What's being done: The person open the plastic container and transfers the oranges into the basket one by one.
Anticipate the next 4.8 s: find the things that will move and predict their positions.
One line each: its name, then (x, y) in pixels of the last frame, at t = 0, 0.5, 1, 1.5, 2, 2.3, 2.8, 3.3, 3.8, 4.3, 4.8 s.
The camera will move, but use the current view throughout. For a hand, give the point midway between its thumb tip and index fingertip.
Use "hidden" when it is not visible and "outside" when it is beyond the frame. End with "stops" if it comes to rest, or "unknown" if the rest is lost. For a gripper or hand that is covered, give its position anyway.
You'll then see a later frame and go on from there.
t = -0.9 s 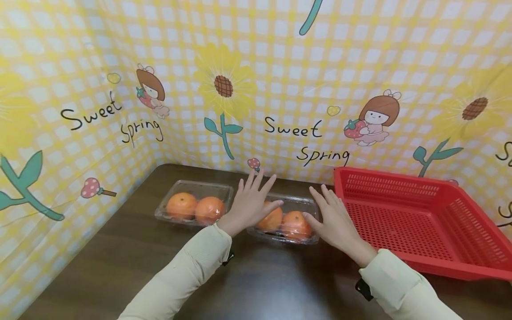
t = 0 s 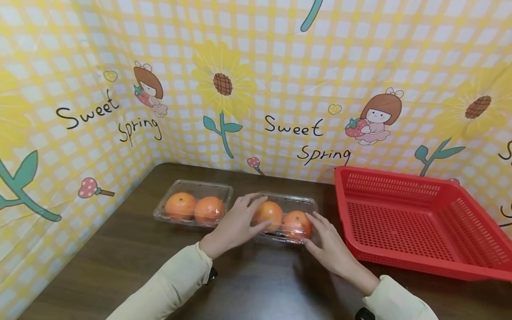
left hand: (261, 209) (256, 217) (256, 220) (255, 222) (254, 222) stops
right hand: (296, 226) (297, 233) (299, 234) stops

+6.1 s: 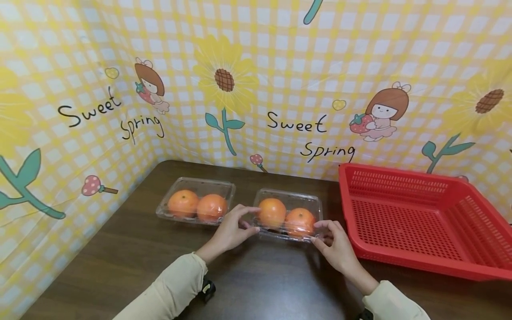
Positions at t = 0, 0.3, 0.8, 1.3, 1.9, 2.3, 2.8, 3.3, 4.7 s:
left hand: (251, 219) (251, 219) (251, 220) (246, 226) stops

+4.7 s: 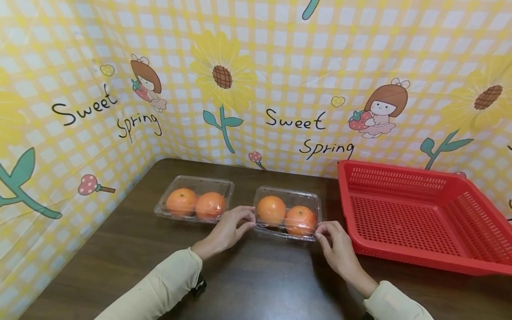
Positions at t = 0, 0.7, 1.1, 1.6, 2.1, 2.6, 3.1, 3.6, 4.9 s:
left hand: (246, 224) (246, 224) (246, 224) (247, 228) (246, 228) (247, 227) (248, 226) (248, 225) (250, 193)
right hand: (307, 234) (308, 234) (308, 234) (309, 235) (309, 234) (309, 234) (310, 234) (311, 231) (316, 200)

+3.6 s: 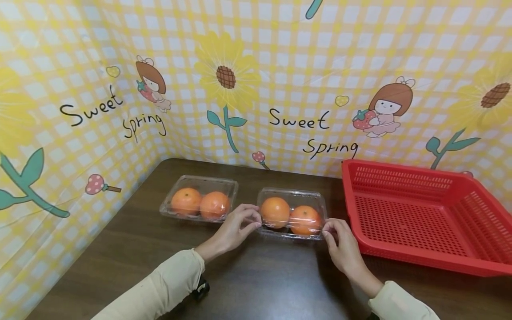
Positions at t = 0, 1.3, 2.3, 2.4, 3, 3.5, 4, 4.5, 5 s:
left hand: (252, 224) (254, 192) (255, 165) (255, 163) (255, 156) (255, 155) (254, 154) (256, 159) (256, 167)
right hand: (315, 231) (319, 199) (317, 171) (318, 169) (318, 162) (314, 160) (313, 161) (313, 167) (312, 173)

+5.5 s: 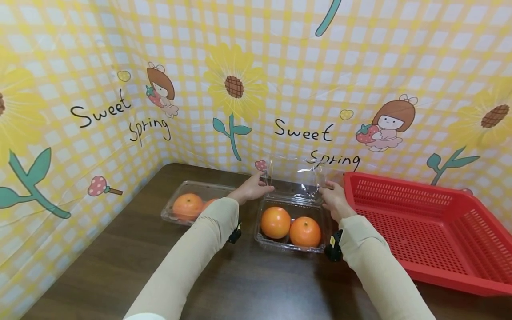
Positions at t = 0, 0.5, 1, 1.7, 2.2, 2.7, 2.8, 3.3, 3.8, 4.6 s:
left hand: (260, 178) (259, 181) (259, 181) (257, 181) (259, 179) (262, 182) (262, 183) (260, 189) (259, 197) (259, 207)
right hand: (314, 185) (314, 186) (315, 186) (313, 187) (312, 187) (307, 192) (306, 193) (299, 199) (300, 203) unknown

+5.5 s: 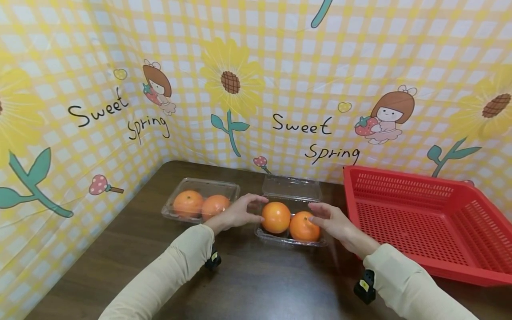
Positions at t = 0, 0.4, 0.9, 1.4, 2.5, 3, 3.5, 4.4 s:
right hand: (299, 210) (300, 211) (300, 212) (294, 215) (293, 221) (292, 222) (293, 221) (296, 215)

